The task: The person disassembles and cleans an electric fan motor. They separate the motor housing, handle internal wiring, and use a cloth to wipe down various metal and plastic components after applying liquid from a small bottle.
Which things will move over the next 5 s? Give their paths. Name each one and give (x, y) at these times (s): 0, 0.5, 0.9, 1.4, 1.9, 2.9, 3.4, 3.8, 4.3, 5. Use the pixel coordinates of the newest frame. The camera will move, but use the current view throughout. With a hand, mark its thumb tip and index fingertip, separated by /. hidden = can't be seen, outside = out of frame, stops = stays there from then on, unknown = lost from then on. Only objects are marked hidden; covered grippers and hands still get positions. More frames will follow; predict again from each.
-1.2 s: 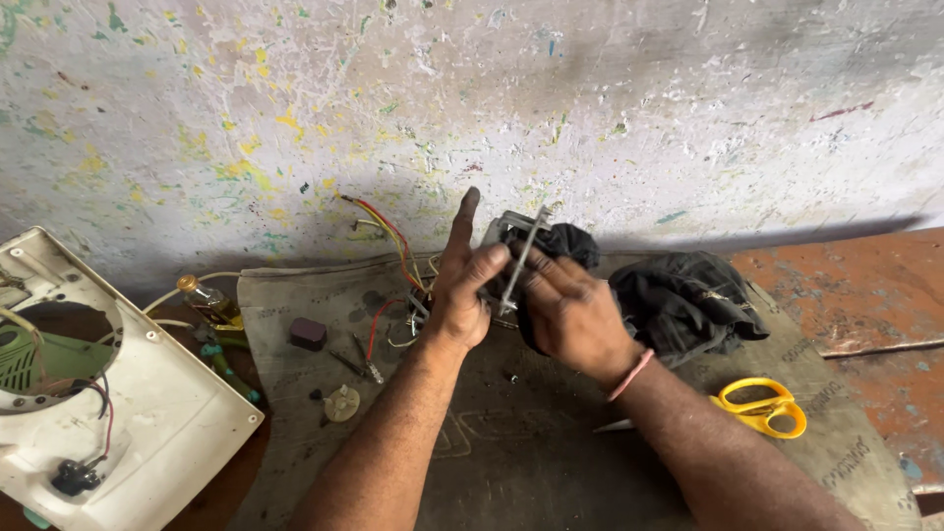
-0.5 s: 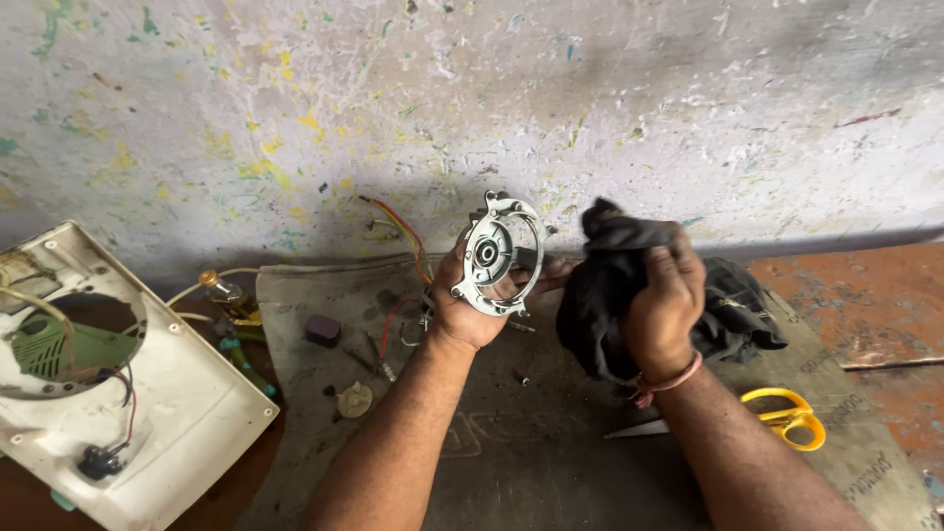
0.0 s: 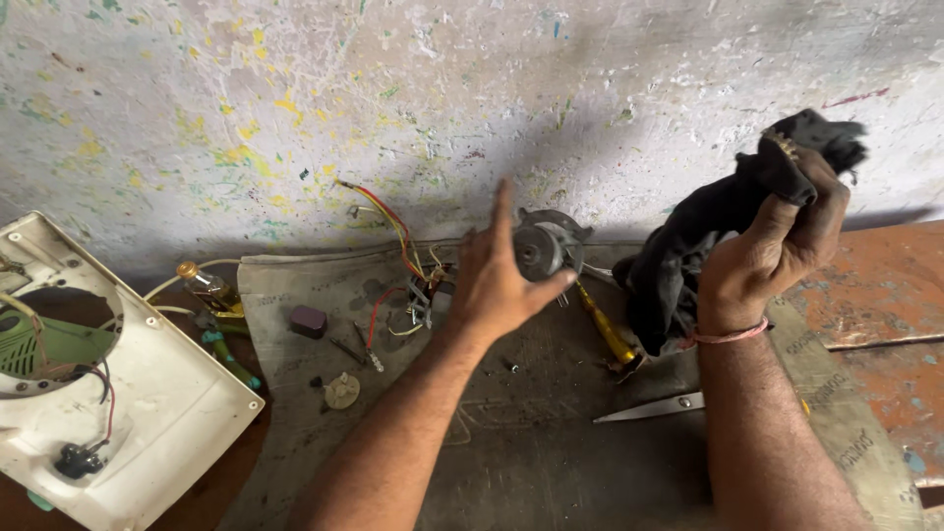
round metal motor end bracket: (543, 248) (561, 284) hidden hidden hidden hidden (533, 300) (533, 300) (521, 289) (513, 288)
black cleaning cloth: (708, 229) (660, 242) (666, 272) (622, 268) (650, 293) (655, 302) (752, 256) (711, 278) stops
left hand: (574, 277)/(500, 175) (576, 322)/(551, 218) (500, 259)/(535, 184) (516, 280)/(582, 193) (519, 280)/(526, 180) (520, 293)/(574, 199) (541, 287)/(548, 192) (417, 191)/(392, 141) (450, 351)/(473, 261) (456, 348)/(478, 263)
right hand: (797, 188)/(779, 163) (729, 194)/(706, 184) (545, 265)/(565, 224) (644, 194)/(622, 225) (560, 277)/(561, 272) (594, 226)/(601, 253) (842, 178)/(860, 157) (574, 269)/(596, 218) (535, 308)/(556, 246) (545, 318)/(541, 248)

